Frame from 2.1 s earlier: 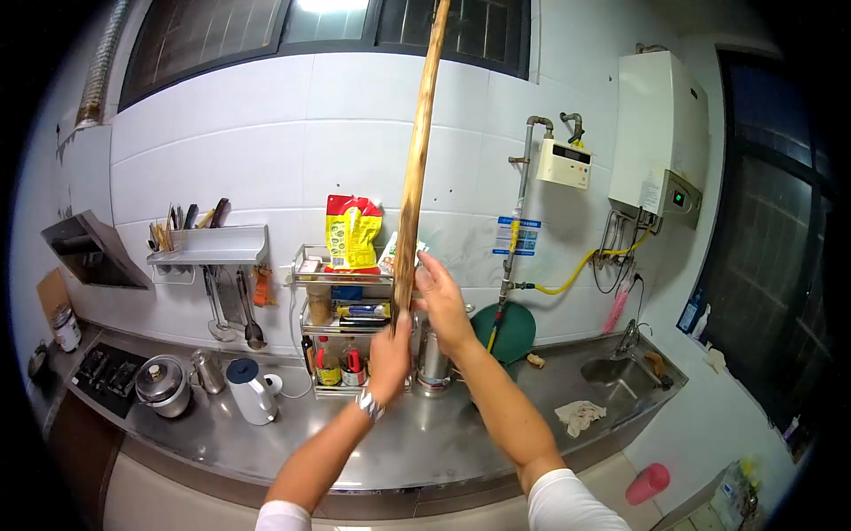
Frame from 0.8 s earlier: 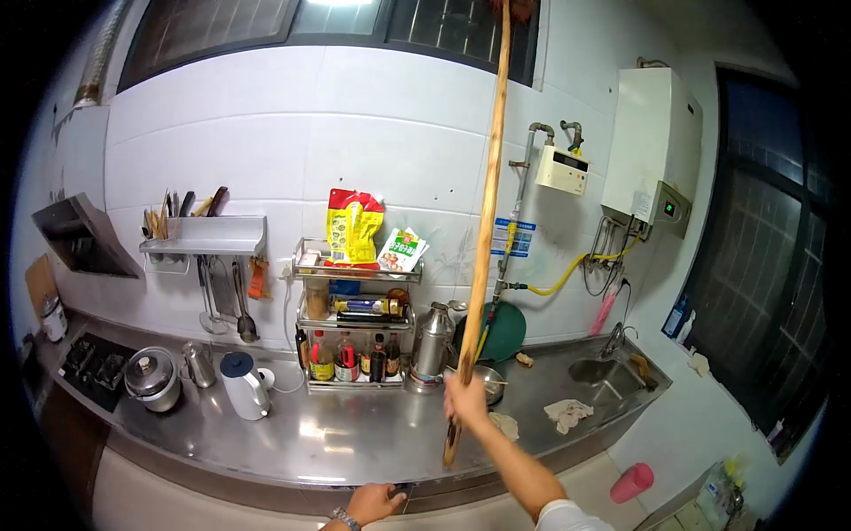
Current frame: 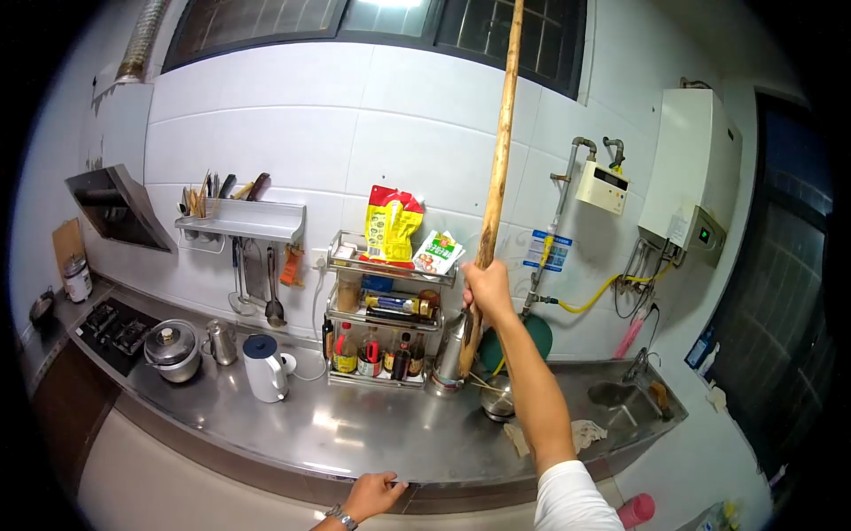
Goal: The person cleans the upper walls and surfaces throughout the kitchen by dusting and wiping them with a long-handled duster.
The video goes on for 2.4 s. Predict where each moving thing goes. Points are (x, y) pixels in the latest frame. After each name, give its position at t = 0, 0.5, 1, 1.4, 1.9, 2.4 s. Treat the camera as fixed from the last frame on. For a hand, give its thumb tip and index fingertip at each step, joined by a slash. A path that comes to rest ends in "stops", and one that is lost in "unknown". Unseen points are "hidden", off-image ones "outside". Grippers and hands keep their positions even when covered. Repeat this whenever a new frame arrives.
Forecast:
long wooden-handled duster with red mop head: (503, 146) (459, 213) (437, 272) (435, 286) (444, 258) (450, 218)
left hand: (407, 485)/(394, 483) (360, 409)/(348, 410) (342, 402)/(335, 402) (341, 419)/(332, 418) (382, 461)/(360, 446) (423, 512)/(402, 500)
right hand: (464, 264)/(470, 275) (427, 324)/(436, 330) (409, 356)/(415, 364) (404, 379)/(410, 385) (406, 403)/(414, 403) (394, 433)/(401, 437)

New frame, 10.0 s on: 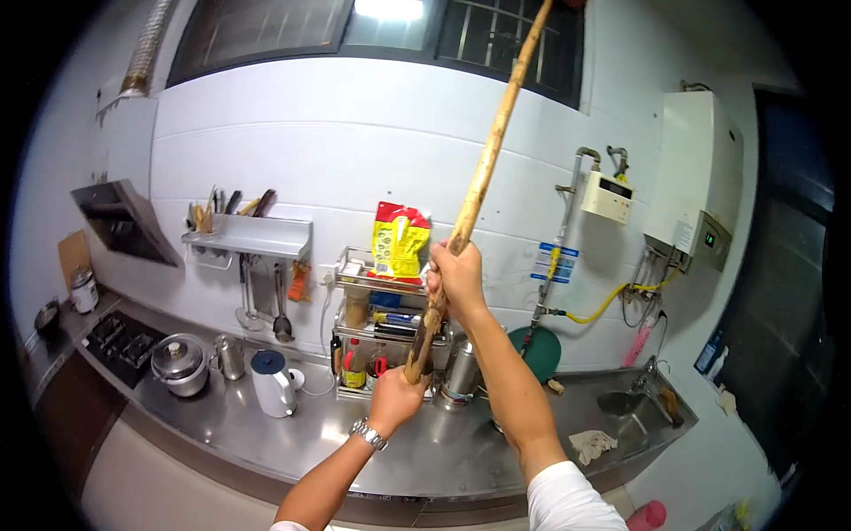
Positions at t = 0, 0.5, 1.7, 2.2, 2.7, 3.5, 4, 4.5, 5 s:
long wooden-handled duster with red mop head: (492, 149) (440, 208) (231, 268) (191, 234) (166, 211) (122, 239) (109, 230) (97, 222) (89, 196)
left hand: (419, 381)/(415, 378) (345, 517)/(342, 516) outside unknown
right hand: (434, 244)/(440, 246) (387, 293)/(383, 291) (176, 387)/(183, 389) unknown

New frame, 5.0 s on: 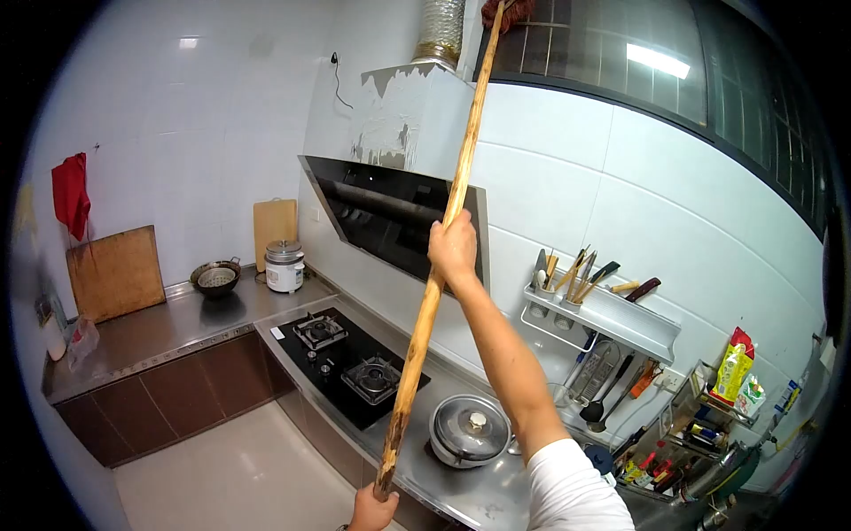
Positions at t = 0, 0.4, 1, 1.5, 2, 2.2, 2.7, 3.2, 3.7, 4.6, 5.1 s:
long wooden-handled duster with red mop head: (456, 199) (468, 178) (473, 160) (471, 105) (459, 113) (467, 135) (505, 124) (511, 168) (498, 165) (483, 226) (467, 250)
left hand: (396, 490)/(391, 491) (415, 475)/(409, 476) (423, 434)/(411, 439) (433, 339)/(423, 344) (422, 335)/(416, 338) (438, 361)/(431, 363) (496, 320)/(488, 323) (500, 381)/(493, 382) (475, 381)/(467, 384) (454, 476)/(444, 477) (440, 514)/(433, 508)
right hand: (438, 223)/(457, 220) (451, 196)/(463, 193) (447, 199)/(475, 172) (447, 122)/(461, 105) (437, 141)/(443, 135) (446, 170)/(451, 161) (486, 140)/(489, 137) (496, 210)/(496, 193) (479, 197)/(485, 180) (463, 314)/(478, 283) (439, 361)/(445, 338)

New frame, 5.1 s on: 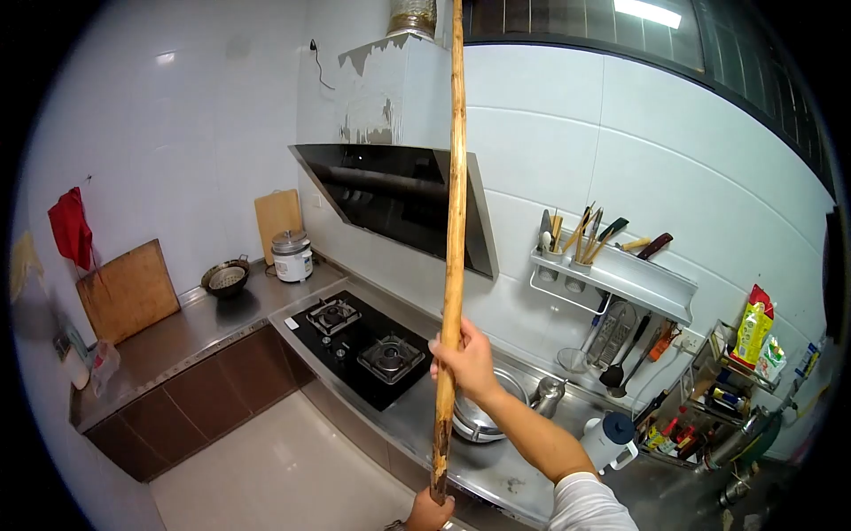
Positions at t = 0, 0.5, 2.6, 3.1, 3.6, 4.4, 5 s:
long wooden-handled duster with red mop head: (457, 219) (437, 241) hidden (423, 250) (428, 246) (432, 250) (432, 253)
left hand: (454, 495)/(448, 489) (434, 518)/(430, 516) unknown
right hand: (434, 340)/(440, 315) (411, 353)/(414, 342) unknown

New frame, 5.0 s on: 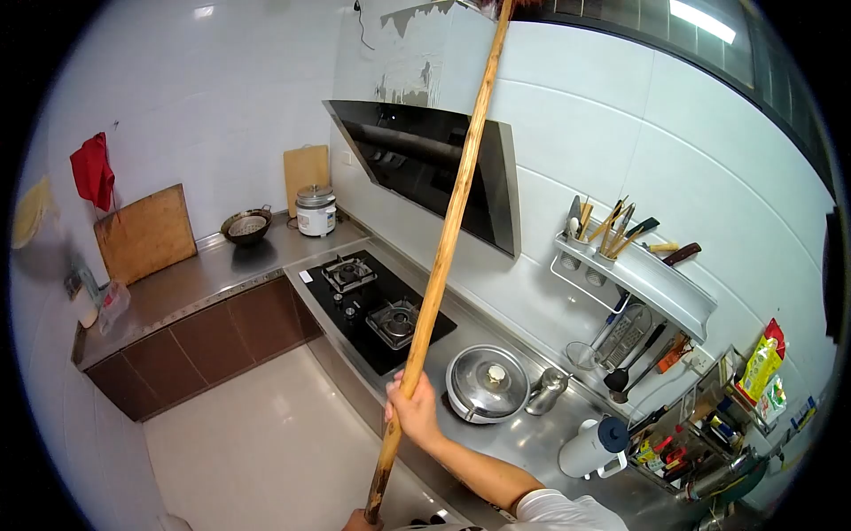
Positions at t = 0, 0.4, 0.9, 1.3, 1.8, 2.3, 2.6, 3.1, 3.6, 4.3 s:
long wooden-handled duster with red mop head: (453, 219) (459, 212) (398, 210) (296, 197) (283, 165) (280, 154) (284, 149) (292, 132) (273, 124) (272, 95)
left hand: (394, 518)/(387, 519) (376, 514)/(372, 517) (312, 523)/(309, 524) (292, 477)/(288, 481) (259, 412)/(256, 418) (208, 356)/(206, 360) (202, 333)/(203, 332) (192, 296)/(188, 304) (198, 251)/(199, 259) (235, 188)/(234, 199)
right hand: (389, 387)/(397, 379) (380, 392)/(390, 382) (276, 388)/(283, 380) (238, 331)/(242, 320) (229, 267)/(232, 261) (209, 218)/(214, 216) (218, 199)/(223, 198) (218, 181)/(222, 180) (233, 159)/(237, 160) (251, 175)/(260, 174)

